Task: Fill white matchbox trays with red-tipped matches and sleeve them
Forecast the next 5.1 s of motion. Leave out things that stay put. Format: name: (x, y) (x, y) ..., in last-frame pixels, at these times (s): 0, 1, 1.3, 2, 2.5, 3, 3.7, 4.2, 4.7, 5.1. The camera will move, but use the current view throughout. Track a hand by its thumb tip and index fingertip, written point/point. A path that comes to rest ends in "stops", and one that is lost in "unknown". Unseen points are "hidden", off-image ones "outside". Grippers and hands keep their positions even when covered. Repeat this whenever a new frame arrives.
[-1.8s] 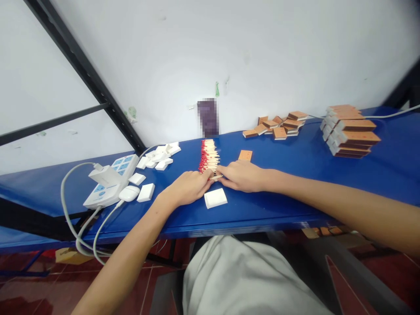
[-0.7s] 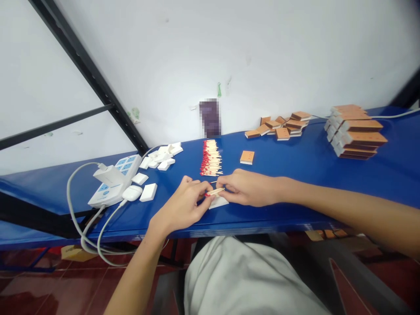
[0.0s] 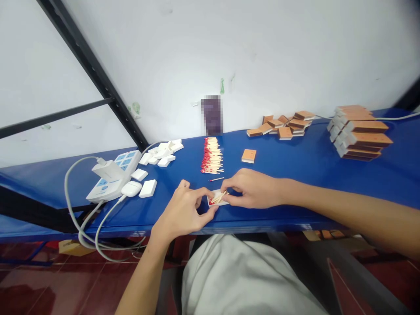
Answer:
white matchbox tray: (218, 198) (219, 198) (218, 198) (217, 194) (218, 195) (218, 194) (212, 188) (214, 191) (221, 201) (221, 201)
bunch of red-tipped matches: (218, 199) (219, 202) (218, 201) (217, 200) (218, 198) (218, 198) (213, 192) (215, 195) (222, 205) (221, 205)
left hand: (216, 207)/(213, 202) (217, 205)/(216, 203) (218, 205)/(216, 202) (215, 202)/(221, 201) (216, 203)/(220, 195) (215, 203)/(218, 197) (209, 196)/(204, 190) (212, 198)/(212, 193) (215, 202)/(214, 188) (201, 186)/(197, 201)
right hand: (226, 199)/(224, 199) (227, 200)/(232, 204) (232, 199)/(231, 205) (228, 199)/(229, 200) (227, 186)/(225, 189) (226, 179)/(226, 179) (224, 176)/(224, 177) (223, 181)/(221, 180) (225, 173)/(220, 169) (223, 172)/(223, 174)

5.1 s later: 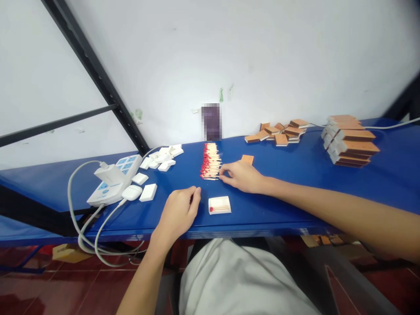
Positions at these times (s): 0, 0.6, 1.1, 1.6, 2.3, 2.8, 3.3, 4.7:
left hand: (200, 190)/(197, 205) (201, 190)/(204, 178) (200, 192)/(203, 184) (199, 196)/(212, 183) (200, 198)/(210, 186) (198, 194)/(206, 189) (198, 197)/(209, 187) (201, 199)/(214, 193)
right hand: (222, 177)/(222, 179) (221, 184)/(222, 185) (218, 180)/(218, 183) (216, 179)/(210, 178) (217, 180)/(209, 179) (217, 180)/(209, 178) (217, 184)/(209, 185) (217, 183)/(215, 184)

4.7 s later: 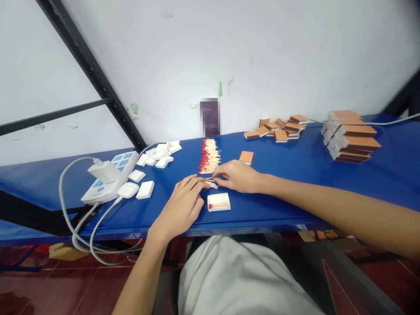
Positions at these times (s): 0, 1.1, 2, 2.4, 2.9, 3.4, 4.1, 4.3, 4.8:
left hand: (199, 196)/(213, 190) (199, 187)/(199, 186) (201, 188)/(208, 181) (200, 188)/(201, 177) (199, 188)/(203, 178) (197, 189)/(209, 178) (197, 192)/(203, 193) stops
right hand: (216, 179)/(214, 181) (220, 182)/(215, 182) (214, 186)/(210, 184) (220, 183)/(214, 184) (215, 185)/(210, 181) (208, 190)/(208, 182) (217, 182)/(214, 182) stops

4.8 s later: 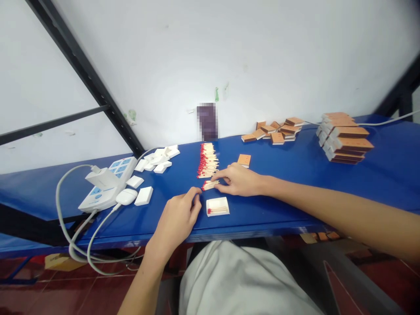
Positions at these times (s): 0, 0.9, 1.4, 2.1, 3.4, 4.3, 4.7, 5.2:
right hand: (216, 186)/(212, 185) (218, 188)/(212, 185) (217, 189)/(211, 189) (217, 189)/(211, 191) (218, 191)/(210, 194) (216, 181)/(208, 177) (211, 184)/(206, 184) (211, 184)/(212, 186)

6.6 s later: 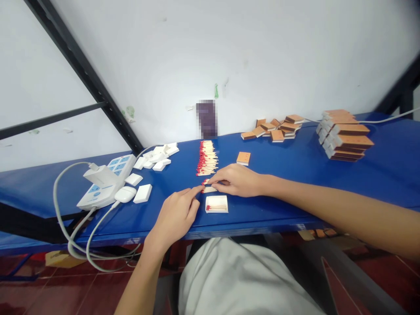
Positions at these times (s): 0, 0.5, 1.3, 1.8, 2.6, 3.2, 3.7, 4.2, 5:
left hand: (196, 197)/(205, 188) (195, 196)/(204, 184) (197, 196)/(204, 183) (196, 196)/(204, 182) (196, 196)/(204, 184) (204, 194)/(208, 184) (206, 187)/(207, 189) stops
right hand: (213, 186)/(208, 187) (215, 182)/(212, 184) (216, 186)/(217, 189) (215, 183)/(211, 185) (215, 185)/(210, 187) (212, 189)/(211, 190) (212, 190)/(212, 192) (215, 186)/(216, 188) (215, 186)/(215, 187)

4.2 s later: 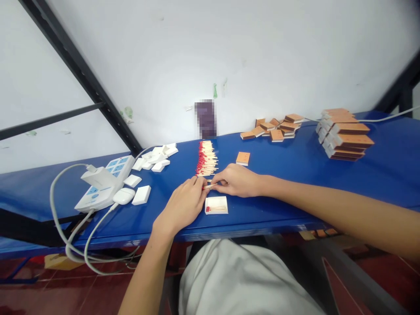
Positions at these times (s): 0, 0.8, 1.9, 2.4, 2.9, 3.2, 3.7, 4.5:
bunch of red-tipped matches: (210, 186) (211, 185) (217, 198) (216, 202) (213, 202) (216, 203) (215, 205) (213, 207)
left hand: (208, 188)/(208, 192) (208, 188)/(208, 190) (205, 201)/(208, 209) (209, 197)/(208, 196) (214, 206)/(207, 209) (212, 200)/(207, 208) (209, 203)/(204, 208) (209, 217)/(203, 207)
right hand: (214, 187)/(215, 189) (214, 187)/(215, 188) (222, 206)/(226, 203) (222, 203)/(222, 200) (222, 201)/(220, 201) (220, 201)/(221, 201) (215, 202)/(215, 202) (217, 205)/(215, 203)

